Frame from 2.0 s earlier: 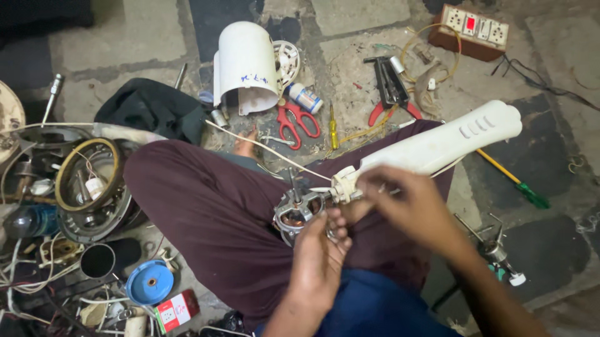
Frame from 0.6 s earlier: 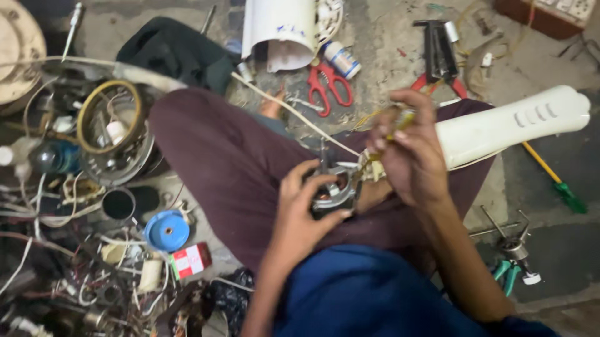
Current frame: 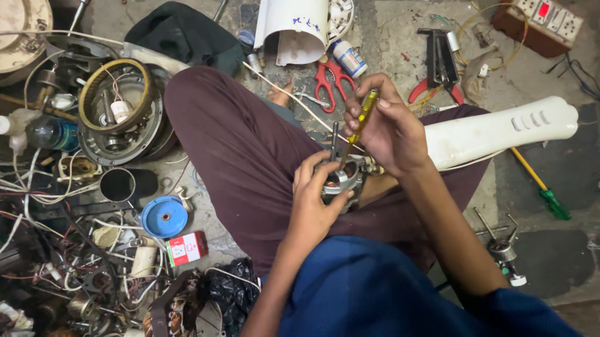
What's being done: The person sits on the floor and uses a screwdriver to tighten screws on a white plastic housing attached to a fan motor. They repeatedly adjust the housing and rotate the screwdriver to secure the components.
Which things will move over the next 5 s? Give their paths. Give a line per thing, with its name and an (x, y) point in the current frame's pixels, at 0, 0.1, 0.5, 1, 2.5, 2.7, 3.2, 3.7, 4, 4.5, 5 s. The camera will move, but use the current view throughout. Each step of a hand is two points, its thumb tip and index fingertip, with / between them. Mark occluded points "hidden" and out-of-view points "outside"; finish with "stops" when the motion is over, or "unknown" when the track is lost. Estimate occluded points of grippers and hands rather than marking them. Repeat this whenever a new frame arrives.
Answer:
yellow tester screwdriver: (361, 122) (361, 124) (355, 130) (355, 122) (341, 108) (335, 119) (332, 104) (335, 109) (335, 104) (334, 121) (332, 104)
left hand: (350, 194)/(338, 165) (350, 194)/(338, 166) (351, 193)/(340, 167) (341, 177)/(341, 164) (307, 140)/(330, 140) (326, 149)/(326, 144) (354, 173)/(343, 168) (353, 179)/(340, 171) (358, 179)/(338, 174) (358, 186)/(353, 174) (353, 178)/(338, 174)
right hand: (384, 104)/(366, 94) (381, 99)/(365, 98) (373, 90)/(360, 94) (368, 95)/(359, 87) (373, 64)/(359, 71) (360, 52)/(353, 86) (343, 71)/(335, 73) (335, 78)/(334, 68) (339, 77)/(334, 69) (335, 84)/(330, 77) (336, 74)/(331, 70)

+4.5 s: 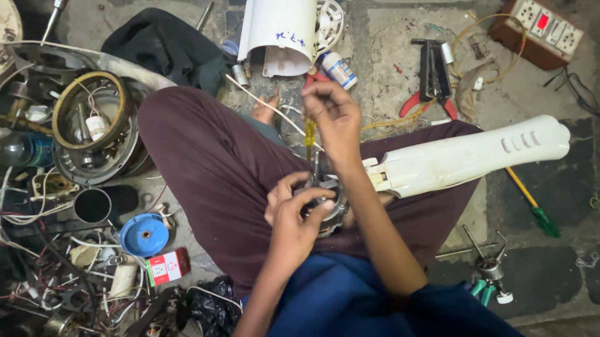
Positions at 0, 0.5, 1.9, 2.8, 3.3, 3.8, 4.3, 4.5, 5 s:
yellow tester screwdriver: (309, 137) (307, 119) (376, 165) (396, 151) (369, 150) (359, 171) (338, 175) (338, 176) (341, 170)
fan motor with white stand arm: (322, 206) (323, 200) (316, 181) (316, 181) (316, 181) (310, 183) (307, 180) (307, 181) (308, 187)
left hand: (336, 203)/(331, 191) (332, 195)/(316, 190) (341, 143)/(349, 121) (308, 187)/(312, 182) (309, 186)/(317, 181) (304, 148)/(324, 171) (304, 150)/(325, 178) (303, 150)/(324, 177) (299, 150)/(319, 167)
right hand: (312, 96)/(307, 88) (311, 87)/(306, 82) (356, 124)/(343, 133) (402, 114)/(402, 100) (381, 132)/(377, 132) (377, 178)/(374, 159) (355, 195)/(350, 171) (353, 203)/(351, 179) (354, 185)/(351, 165)

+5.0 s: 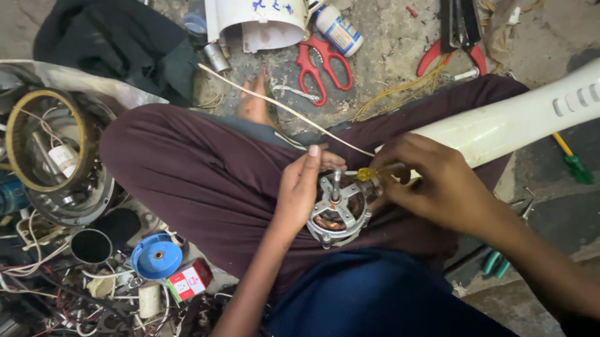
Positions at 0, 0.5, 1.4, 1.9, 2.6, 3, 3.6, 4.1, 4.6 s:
yellow tester screwdriver: (371, 173) (384, 173) (378, 174) (382, 182) (422, 149) (438, 153) (455, 160) (479, 164) (508, 206)
left hand: (312, 148)/(337, 157) (306, 149)/(331, 152) (311, 186)/(310, 185) (308, 192)/(312, 186) (292, 153)/(288, 149) (285, 115)/(279, 111) (311, 97)/(313, 92) (291, 113)/(299, 108) (297, 105)/(300, 100)
right hand: (389, 189)/(384, 167) (405, 177)/(401, 163) (390, 178)/(388, 164) (399, 183)/(399, 172) (439, 170)/(444, 174) (442, 170)/(447, 159) (456, 184)/(456, 165) (476, 186)/(480, 172) (501, 183)/(486, 190)

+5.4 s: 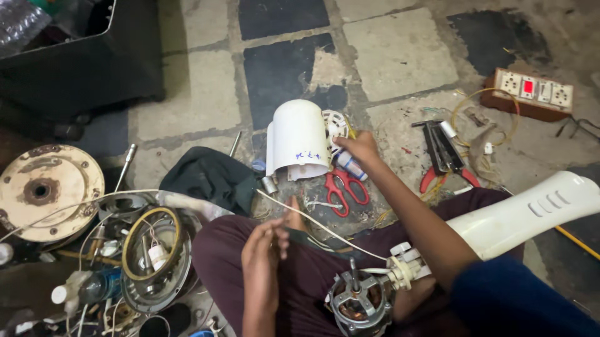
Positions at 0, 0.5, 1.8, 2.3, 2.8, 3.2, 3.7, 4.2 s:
yellow tester screwdriver: (351, 132) (383, 317) (399, 258) (423, 303) (412, 287) (412, 282) (455, 308) (435, 315)
fan motor with white stand arm: (359, 301) (359, 301) (360, 312) (376, 328) (368, 311) (380, 315) (395, 333) outside
round white slotted motor cover: (336, 131) (341, 271) (350, 306) outside outside outside outside outside
left hand: (268, 232)/(282, 223) (320, 255)/(336, 260) (370, 333)/(332, 290) outside/(330, 306) outside/(318, 322) (381, 310)/(372, 297) outside outside
right hand: (335, 140)/(344, 144) (385, 292)/(366, 271) (388, 275)/(384, 254) (412, 325)/(400, 267) (403, 306)/(393, 269) (405, 305)/(391, 262) (428, 325)/(417, 279) outside/(407, 295)

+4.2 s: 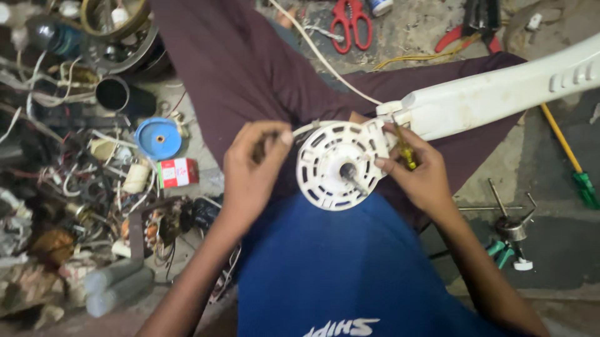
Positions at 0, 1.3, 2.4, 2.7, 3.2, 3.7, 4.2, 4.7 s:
yellow tester screwdriver: (404, 150) (425, 157) (374, 161) (365, 172) (364, 169) (368, 170) (386, 131) (455, 145)
fan motor with white stand arm: (341, 166) (341, 183) (339, 156) (341, 159) (340, 158) (341, 160) (344, 160) (347, 155)
round white slotted motor cover: (340, 164) (340, 182) (338, 155) (339, 158) (338, 156) (340, 159) (343, 159) (345, 154)
left hand: (285, 138)/(289, 131) (305, 208)/(304, 148) (344, 183)/(315, 124) (348, 185)/(322, 128) (335, 183)/(296, 130) (333, 187)/(328, 154) stops
right hand: (377, 165)/(386, 128) (400, 165)/(392, 154) (351, 175)/(355, 141) (352, 179)/(356, 147) (353, 178)/(358, 144) (356, 178)/(358, 145) (381, 147)/(376, 125) (439, 152)/(443, 137)

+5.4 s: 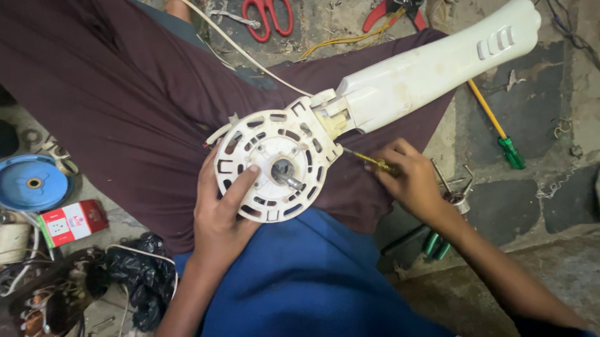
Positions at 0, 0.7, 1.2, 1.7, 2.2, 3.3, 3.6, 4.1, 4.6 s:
yellow tester screwdriver: (377, 163) (326, 127) (279, 142) (263, 136) (260, 135) (317, 153) (313, 154) (268, 158) (258, 156)
left hand: (271, 202)/(254, 167) (269, 204)/(255, 171) (267, 205)/(251, 172) (267, 207)/(251, 172) (265, 209)/(249, 174) (267, 210)/(245, 171) stops
right hand: (374, 170)/(373, 161) (312, 151)/(306, 134) (279, 160)/(270, 140) (259, 161)/(266, 128) (263, 155)/(272, 115) (334, 163)/(345, 131) (328, 163)/(335, 137) (279, 179)/(260, 140) (267, 167)/(242, 130)

